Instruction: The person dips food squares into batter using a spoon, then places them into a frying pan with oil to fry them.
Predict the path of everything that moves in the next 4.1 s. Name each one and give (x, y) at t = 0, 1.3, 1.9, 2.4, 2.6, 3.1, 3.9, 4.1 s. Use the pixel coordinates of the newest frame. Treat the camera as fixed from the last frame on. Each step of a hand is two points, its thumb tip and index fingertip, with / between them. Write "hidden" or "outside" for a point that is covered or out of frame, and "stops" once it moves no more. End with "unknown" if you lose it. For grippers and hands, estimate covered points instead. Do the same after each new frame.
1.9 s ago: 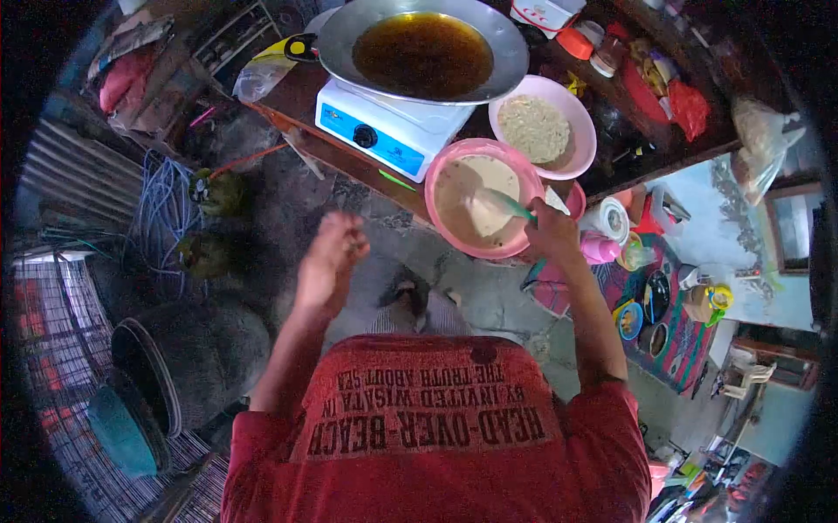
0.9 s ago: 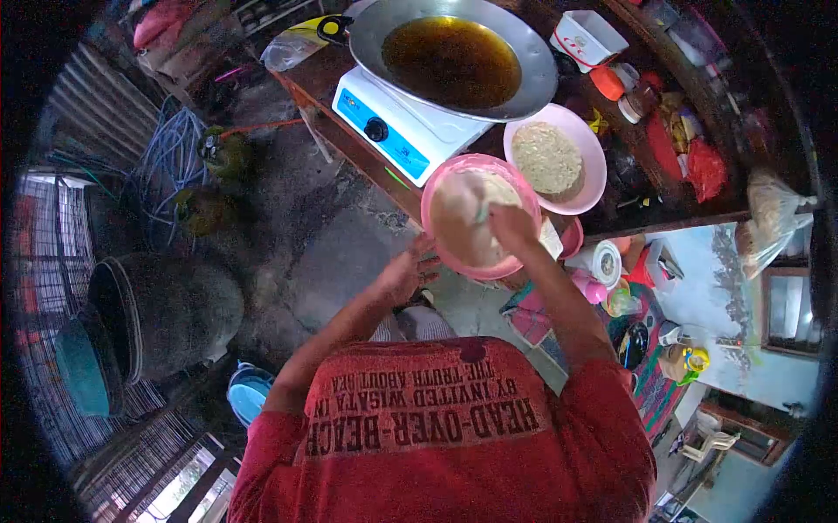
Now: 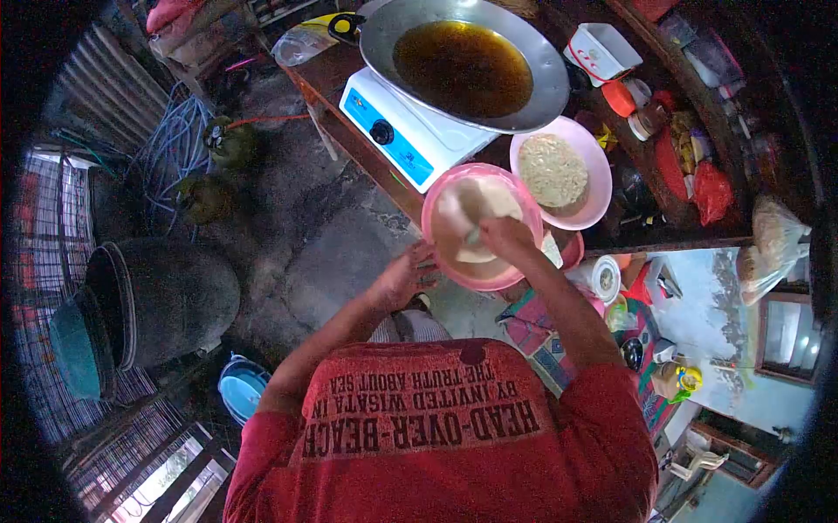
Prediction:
green plastic spoon: (473, 233) (508, 241) (468, 210) (492, 199) (518, 220) (503, 214) (478, 242) (494, 212)
right hand: (487, 233)/(491, 234) (524, 247)/(531, 244) (489, 224)/(482, 218) (512, 214)/(509, 208) (530, 249)/(530, 239) (516, 219)/(518, 221) (492, 234)/(494, 234) (505, 214)/(506, 215)

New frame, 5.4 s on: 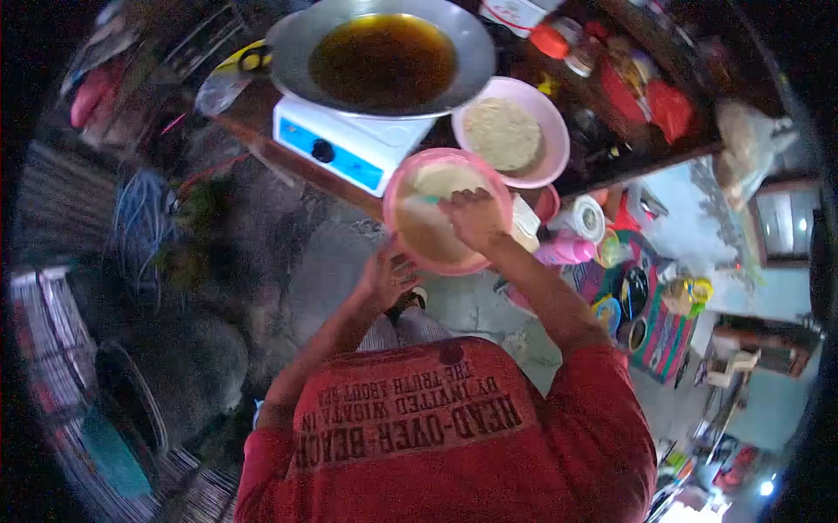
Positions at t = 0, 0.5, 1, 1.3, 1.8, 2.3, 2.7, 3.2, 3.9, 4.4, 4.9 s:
green plastic spoon: (429, 200) (462, 230) (462, 230) (462, 230) (462, 230) (462, 230) (462, 230) (474, 218) (458, 227) (475, 199) (498, 207)
pale food square: hidden hidden hidden (474, 240) (445, 233) (417, 228) (397, 224) (440, 218) (433, 231) (439, 201) (439, 219)
pale food square: (525, 217) (525, 217) (548, 211) (477, 216) (431, 217) (443, 218) (476, 197) (464, 192) stops
left hand: (393, 237)/(411, 243) (399, 236)/(410, 241) (383, 244)/(373, 231) (462, 231)/(460, 207) (426, 226)/(436, 217) (435, 227)/(437, 212) (388, 215)/(392, 204) (440, 217)/(441, 206) (366, 275)/(363, 267) (366, 273)/(365, 267) (381, 270)/(382, 265)
right hand: (458, 214)/(449, 203) (529, 214)/(547, 207) (546, 215)/(554, 207) (490, 221)/(484, 214) (447, 235)/(453, 206) (456, 233)/(461, 220) (485, 195)/(486, 186) (496, 225)/(496, 223) (470, 228)/(475, 223) (483, 212)/(489, 204) (517, 212)/(519, 205)

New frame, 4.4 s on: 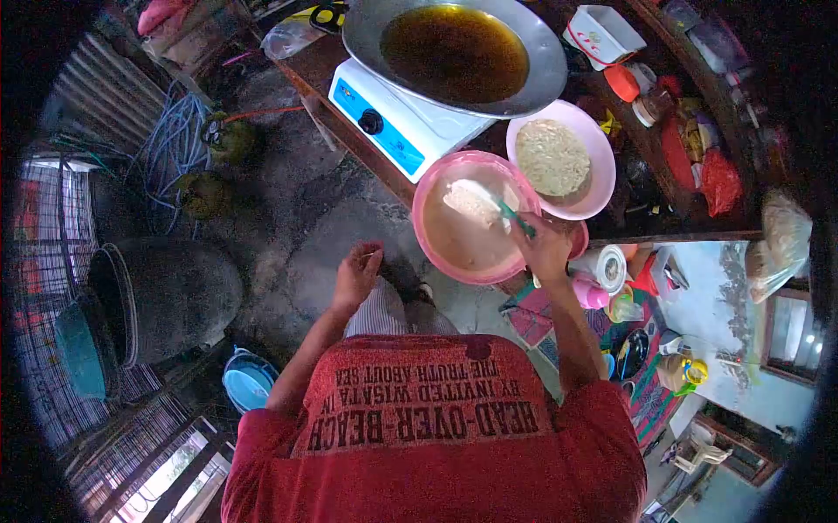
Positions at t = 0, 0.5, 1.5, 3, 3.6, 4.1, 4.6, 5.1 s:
green plastic spoon: (508, 213) (528, 227) (475, 215) (570, 107) (500, 48) (566, 182) (531, 205) (529, 243)
pale food square: (471, 204) (466, 222) (450, 207) (526, 71) (446, 59) stops
left hand: (378, 254)/(379, 247) (394, 255)/(396, 250) (418, 251)/(420, 242) (319, 277)/(318, 274) (319, 306)/(318, 305) (319, 309)/(319, 306) (322, 303)/(322, 300) (321, 313)/(322, 308)
right hand: (512, 227)/(521, 222) (545, 237)/(549, 232) (483, 225)/(490, 221) (588, 107)/(585, 111) (514, 59)/(524, 57) (592, 190)/(590, 183) (547, 221)/(551, 213) (546, 249)/(552, 250)

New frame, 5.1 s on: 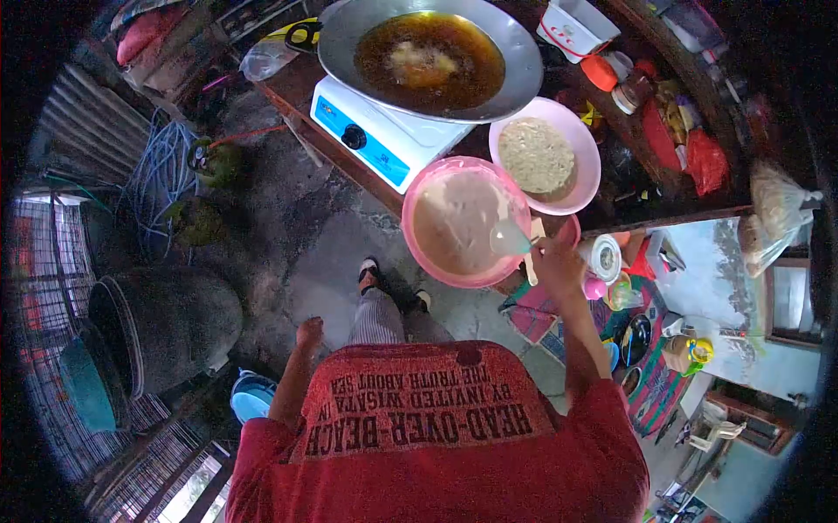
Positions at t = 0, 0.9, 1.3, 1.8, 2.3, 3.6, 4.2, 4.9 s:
green plastic spoon: (520, 243) (468, 210) (468, 210) (468, 209) (558, 168) (510, 233) (502, 226) (502, 226)
pale food square: (470, 208) (445, 203) (443, 203) (444, 206) (526, 152) (425, 83) stops
pale food square: (533, 256) (533, 256) (533, 256) (533, 256) (533, 256) (533, 256) (582, 246) (462, 233)
left hand: (321, 330)/(322, 325) (322, 321)/(321, 325) (322, 318)/(321, 319) (323, 324)/(324, 326) (325, 320)/(325, 320) (321, 331)/(322, 323) (328, 309)/(328, 310) (314, 318)/(312, 316)
right hand: (536, 247)/(542, 248) (481, 222)/(485, 224) (478, 223)/(483, 223) (482, 227)/(486, 224) (580, 183)/(575, 181) (542, 242)/(542, 239) (587, 257)/(592, 250) (551, 248)/(560, 247)

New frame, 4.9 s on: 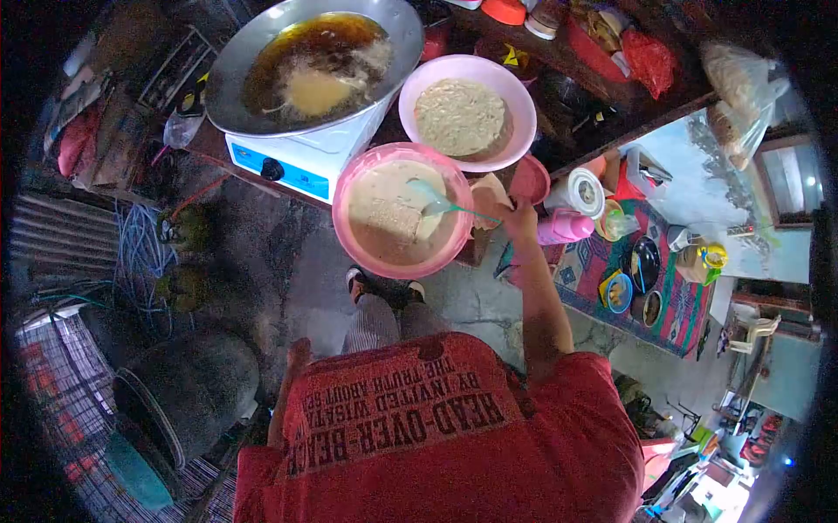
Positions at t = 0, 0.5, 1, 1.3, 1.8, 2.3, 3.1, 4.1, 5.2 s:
green plastic spoon: (443, 204) (443, 204) (423, 182) (401, 160) (408, 211) (401, 222) (420, 215) (425, 212) (407, 37)
pale food square: (390, 217) (390, 217) (390, 217) (390, 217) (370, 227) (371, 242) (377, 231) (371, 225) (266, 88)
pale food square: (490, 197) (384, 191) (384, 191) (382, 182) (366, 187) stops
right hand: (499, 206)/(511, 201) (439, 187)/(446, 165) (466, 190)/(452, 171) (432, 170)/(418, 157) (421, 217)/(426, 208) (437, 225)/(424, 215) (437, 220)/(440, 209) (438, 219)/(440, 214) (435, 42)/(444, 49)

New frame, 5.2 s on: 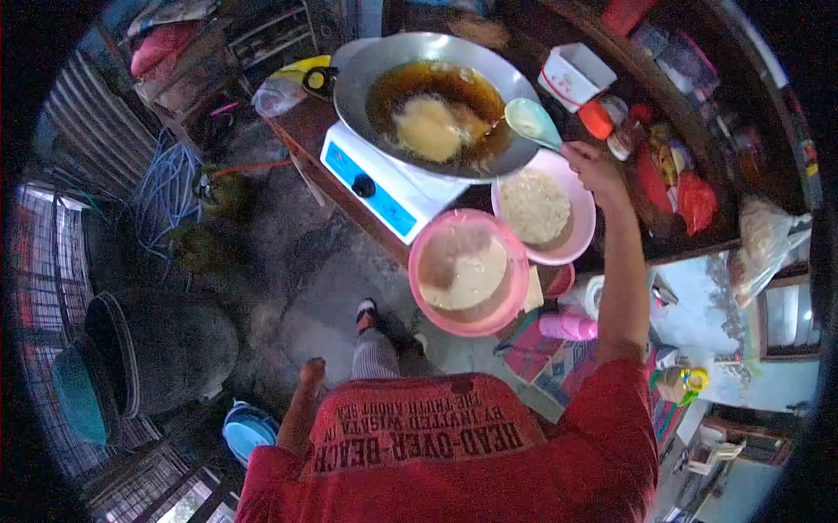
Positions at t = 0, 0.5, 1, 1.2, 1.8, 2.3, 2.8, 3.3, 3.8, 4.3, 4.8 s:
green plastic spoon: (540, 132) (518, 258) (469, 259) (477, 257) (516, 277) (485, 265) (474, 263) (472, 265) (472, 263) (543, 229) (513, 126)
pale food square: (461, 241) (461, 241) (445, 263) (450, 258) (461, 265) (459, 257) (449, 260) (444, 259) (444, 259) (508, 223) (489, 123)
right hand: (563, 149)/(562, 155) (531, 269)/(537, 263) (480, 269)/(486, 265) (491, 268)/(490, 265) (529, 287)/(536, 282) (493, 277)/(501, 279) (481, 276)/(488, 268) (480, 280)/(486, 275) (480, 280)/(485, 276) (564, 249)/(558, 248) (527, 137)/(533, 132)

